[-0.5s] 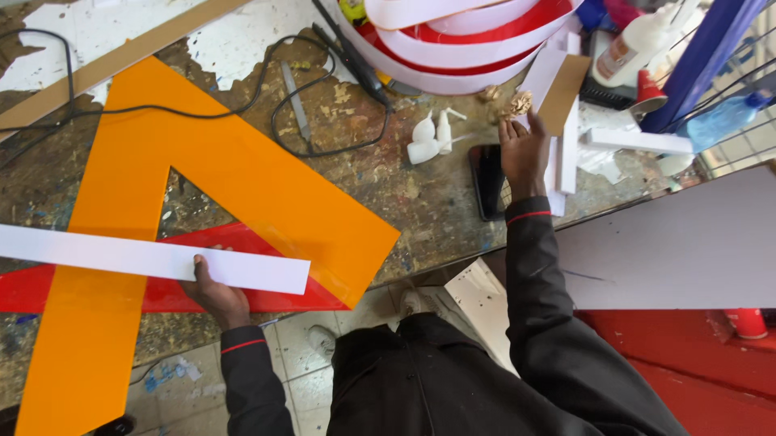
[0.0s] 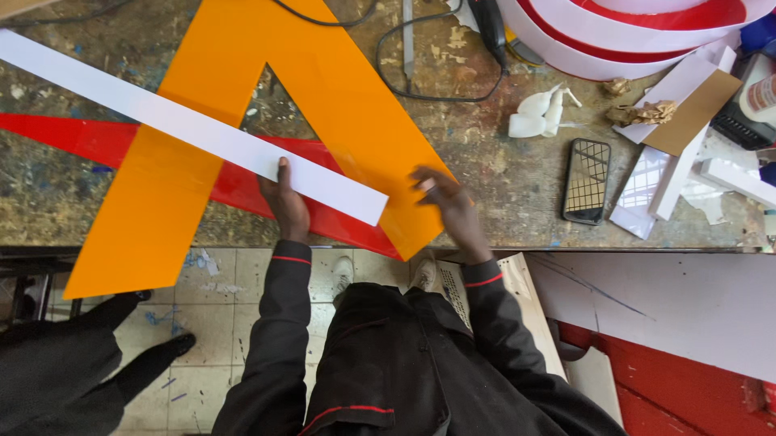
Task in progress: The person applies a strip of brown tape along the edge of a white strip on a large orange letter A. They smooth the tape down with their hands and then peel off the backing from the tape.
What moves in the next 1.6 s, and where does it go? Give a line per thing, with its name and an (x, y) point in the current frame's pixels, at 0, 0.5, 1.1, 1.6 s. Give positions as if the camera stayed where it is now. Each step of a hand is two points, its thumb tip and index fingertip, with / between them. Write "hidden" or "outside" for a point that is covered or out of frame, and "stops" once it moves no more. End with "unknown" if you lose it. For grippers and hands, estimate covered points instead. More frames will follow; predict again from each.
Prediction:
long white plastic strip: (192, 126) (171, 99) (127, 111) (167, 106)
left hand: (284, 160)/(269, 153) (301, 204)/(306, 192) (288, 163)/(300, 157) (303, 145)/(309, 144)
right hand: (428, 187)/(423, 170) (370, 202)/(359, 189) (331, 192)/(335, 175) (345, 202)/(348, 182)

